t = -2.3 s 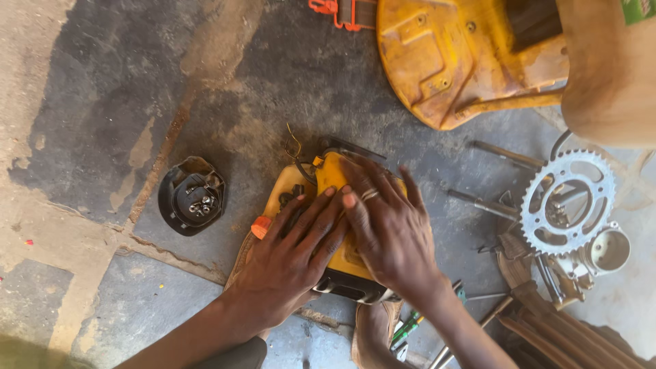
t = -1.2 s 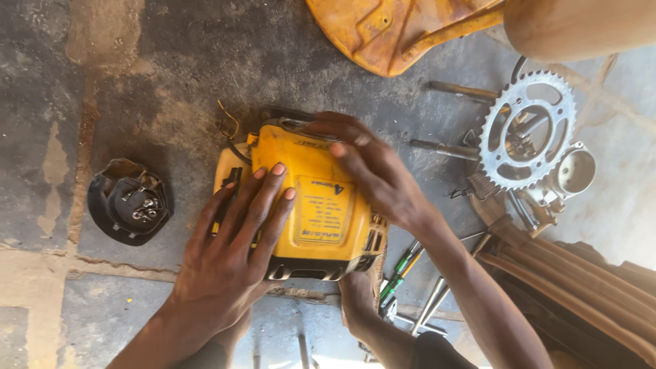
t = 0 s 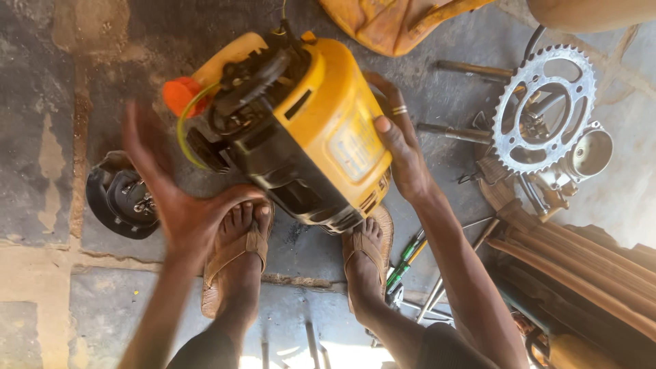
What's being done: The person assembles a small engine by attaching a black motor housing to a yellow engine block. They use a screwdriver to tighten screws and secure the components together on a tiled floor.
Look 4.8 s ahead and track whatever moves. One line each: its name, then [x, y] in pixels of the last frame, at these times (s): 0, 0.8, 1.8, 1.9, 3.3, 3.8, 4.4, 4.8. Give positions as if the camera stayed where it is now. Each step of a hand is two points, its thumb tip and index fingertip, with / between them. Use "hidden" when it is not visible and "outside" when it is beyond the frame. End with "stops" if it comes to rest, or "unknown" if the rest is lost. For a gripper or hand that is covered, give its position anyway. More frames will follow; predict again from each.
small yellow and black engine: [292, 131] [272, 132] [348, 138] [346, 136] [336, 135] stops
small metal screw: hidden hidden hidden hidden hidden hidden [160, 190] [242, 206]
left hand: [266, 194]/[141, 107] [232, 136]/[192, 84] [347, 158]/[326, 96] [322, 152]/[302, 99] [174, 197]/[172, 178] [172, 189]/[171, 179] [156, 194]/[153, 184] [299, 272]/[299, 261]
right hand: [380, 123]/[368, 80] [376, 148]/[325, 141] [412, 154]/[386, 148] [414, 154]/[388, 148] [434, 188]/[418, 186] [439, 197]/[424, 194] [445, 199]/[435, 195] [364, 279]/[355, 258]

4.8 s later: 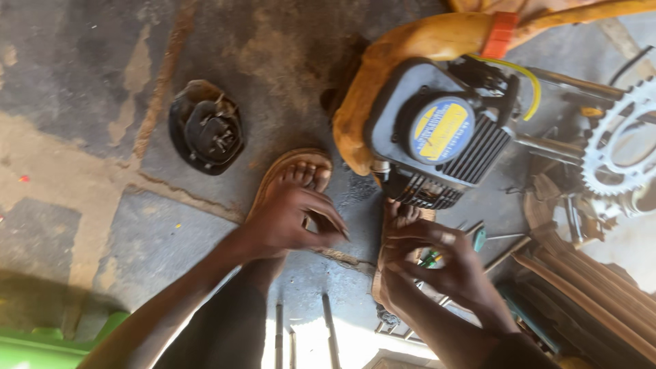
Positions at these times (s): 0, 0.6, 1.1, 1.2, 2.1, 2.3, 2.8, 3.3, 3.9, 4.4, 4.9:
small metal screw: [292, 167] [425, 223] [421, 232] [419, 235] [400, 198] [406, 188] [405, 178] [420, 181] hidden hidden hidden
left hand: [339, 243]/[340, 232] [343, 214]/[357, 206] [327, 198]/[336, 192] [325, 197]/[333, 190] [292, 187]/[301, 182] [289, 194]/[301, 188] [284, 192]/[288, 184] [248, 187]/[249, 172] [179, 164]/[179, 153] [207, 167]/[221, 151] [180, 164]/[207, 145]
right hand: [397, 264]/[394, 242] [436, 228]/[438, 218] [423, 237]/[430, 231] [421, 239]/[428, 233] [404, 208]/[408, 197] [412, 195]/[411, 188] [411, 181]/[409, 177] [427, 186]/[424, 181] [464, 186]/[458, 184] [472, 201]/[466, 200] [470, 205]/[462, 203]

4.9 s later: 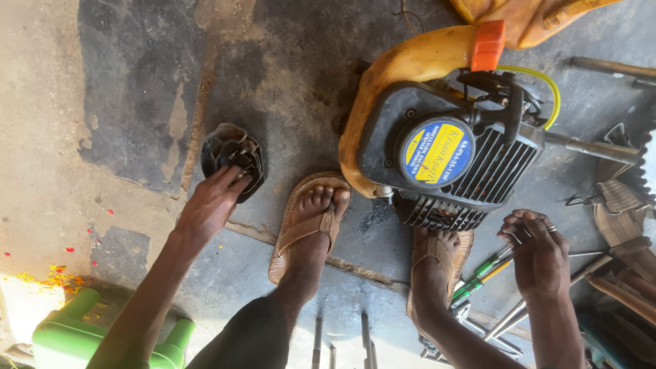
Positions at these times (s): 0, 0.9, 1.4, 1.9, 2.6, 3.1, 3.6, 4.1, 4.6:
green-handled screwdriver with yellow shaft: [486, 278] [486, 278] [486, 278] [486, 278] [486, 278] [486, 278] [486, 278] [567, 349] outside
small metal screw: [246, 171] [398, 270] [474, 216] [461, 156] [458, 154] [465, 154] hidden hidden hidden
left hand: [228, 189]/[249, 171] [391, 275]/[394, 265] [355, 274]/[363, 259] [295, 256]/[304, 246] [307, 266]/[317, 239] [314, 262]/[320, 239] [307, 257]/[317, 233] [216, 213]/[240, 148] [572, 308]/[629, 246]
right hand: [531, 218]/[520, 215] [403, 278]/[401, 263] [479, 216]/[479, 211] [476, 164]/[469, 153] [467, 155]/[463, 152] [468, 158]/[467, 150] [481, 254]/[476, 259] [516, 278]/[529, 274] outside

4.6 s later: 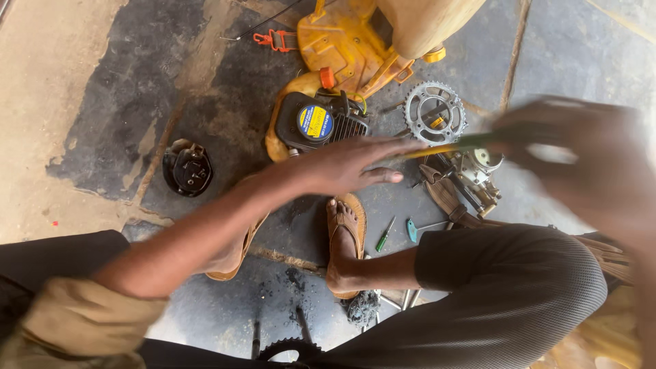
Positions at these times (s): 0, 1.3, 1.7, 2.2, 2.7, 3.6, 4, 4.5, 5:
green-handled screwdriver with yellow shaft: [461, 145] [331, 162] [330, 164] [329, 163] [330, 158] [328, 164] [333, 160] stops
left hand: [395, 179]/[408, 148] [320, 167]/[324, 157] [319, 169]/[324, 158] [322, 172]/[322, 161] [318, 164]/[324, 157] [325, 163]/[325, 157] [322, 165]/[330, 162] [320, 162]/[328, 157] [329, 157]/[328, 156]
right hand: [501, 167]/[492, 156] [352, 160]/[328, 145] [353, 163]/[324, 146] [326, 158]/[329, 141] [333, 152]/[324, 140] [324, 143]/[356, 155] [328, 155]/[329, 144] [322, 158]/[322, 142] [316, 137]/[357, 145]

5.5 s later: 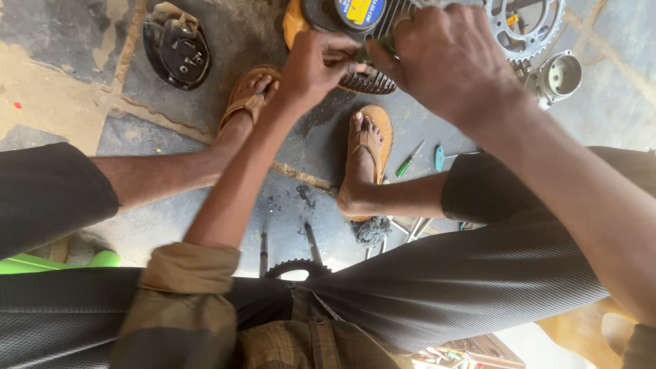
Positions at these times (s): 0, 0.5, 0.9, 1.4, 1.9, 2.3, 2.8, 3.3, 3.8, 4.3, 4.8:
small yellow and black engine: [348, 23] [356, 15] [357, 16] [364, 17] [362, 14] [361, 15] [359, 15] [358, 13] [360, 17] [362, 13] [367, 18]
green-handled screwdriver with yellow shaft: [369, 53] [368, 68] [385, 81] [398, 76] [395, 75] [397, 77] [403, 81] [409, 90] [406, 84] [393, 75] [413, 95]
left hand: [357, 55]/[365, 48] [372, 80]/[344, 60] [383, 75]/[343, 59] [388, 83]/[352, 68] [391, 83]/[349, 68] [392, 84]/[349, 69] [389, 86]/[348, 70] [390, 88]/[348, 70] [393, 89]/[352, 73] [395, 89]/[354, 71] [399, 96]/[358, 78]
right hand: [376, 56]/[416, 42] [418, 61]/[411, 58] [399, 87]/[407, 101] [426, 83]/[439, 86] [426, 76]/[424, 57] [437, 75]/[426, 67] [416, 102]/[443, 78] [435, 101]/[447, 107] [446, 86]/[439, 75] [432, 84]/[417, 70] [427, 111]/[441, 109]

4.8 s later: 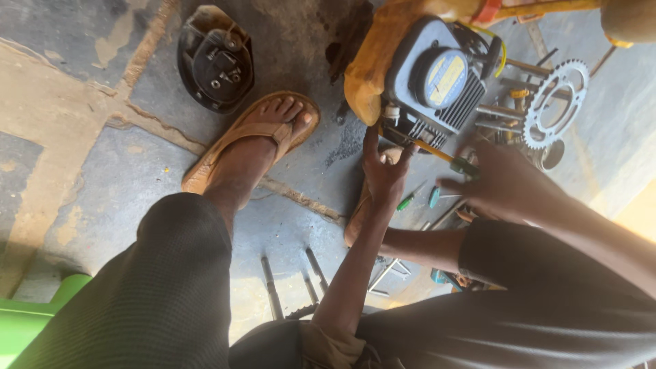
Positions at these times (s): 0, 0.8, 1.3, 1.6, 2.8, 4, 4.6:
small yellow and black engine: [423, 78] [420, 79] [420, 83] [421, 82] [431, 84] [434, 102] [434, 102]
green-handled screwdriver with yellow shaft: [439, 154] [433, 146] [432, 147] [427, 147] [440, 167] [402, 148] [400, 149]
left hand: [420, 144]/[381, 112] [418, 141]/[381, 110] [417, 146]/[381, 117] [418, 142]/[377, 115] [372, 79]/[385, 70] [392, 142]/[402, 134] [400, 151]/[403, 140]
right hand: [450, 174]/[461, 173] [433, 179]/[452, 148] [469, 174]/[447, 151] [442, 156]/[442, 154] [457, 178]/[454, 167] [442, 179]/[428, 168] [410, 161]/[434, 166]

